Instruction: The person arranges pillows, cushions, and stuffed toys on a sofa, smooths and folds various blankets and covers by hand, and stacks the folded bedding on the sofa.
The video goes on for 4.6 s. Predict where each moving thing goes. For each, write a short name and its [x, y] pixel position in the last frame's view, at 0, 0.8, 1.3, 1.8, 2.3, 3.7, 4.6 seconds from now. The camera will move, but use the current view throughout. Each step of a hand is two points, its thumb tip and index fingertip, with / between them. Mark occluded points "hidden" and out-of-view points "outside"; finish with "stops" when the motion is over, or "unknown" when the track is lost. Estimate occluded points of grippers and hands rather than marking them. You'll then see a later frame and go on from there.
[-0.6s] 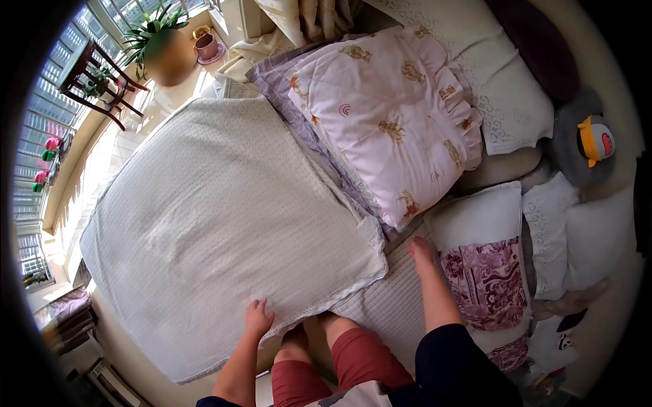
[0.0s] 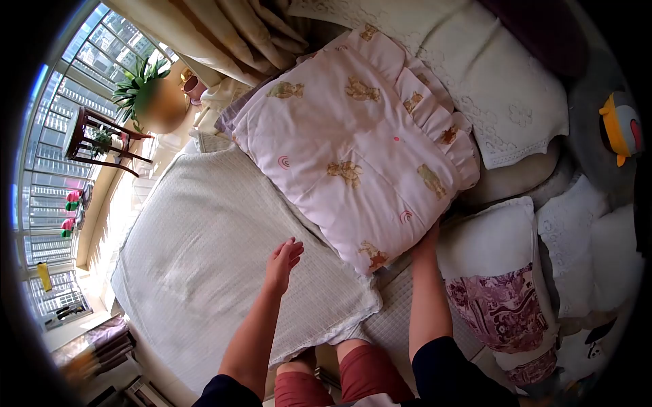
stack of folded pink bedding: [351, 151] [377, 212] [377, 217] [384, 219] [237, 261] [209, 281] [211, 283]
white quilted sofa cover: [224, 254] [224, 254] [224, 254] [224, 254] [224, 254] [231, 205] [226, 207]
beige curtain: [234, 41] [234, 41] [234, 41] [234, 41] [234, 41] [234, 41] [244, 51]
left hand: [289, 244]/[293, 240] [247, 180]/[261, 181] [312, 159]/[290, 146] [289, 166]/[281, 173] [125, 226]/[130, 227] [183, 258]/[163, 247] [204, 250]/[183, 242]
right hand: [435, 209]/[419, 201] [466, 269]/[453, 260] [454, 256]/[444, 249] [450, 286]/[440, 276] [306, 364]/[306, 343] [317, 234]/[315, 227] [232, 118]/[235, 115]

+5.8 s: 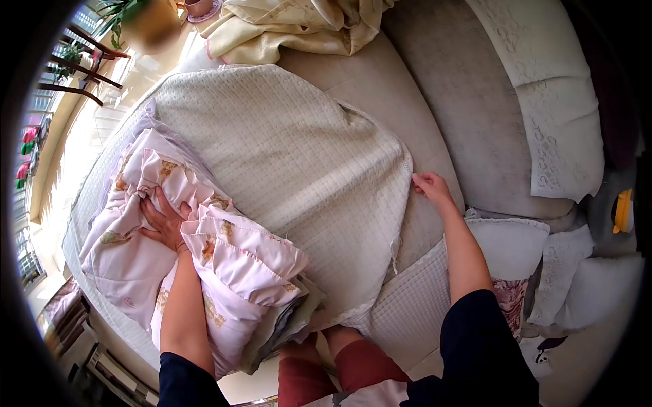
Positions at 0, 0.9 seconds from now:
white quilted sofa cover: [275, 178] [291, 189]
left hand: [181, 204]/[156, 188] [199, 202]/[175, 182]
right hand: [409, 179]/[415, 177] [363, 246]/[360, 227]

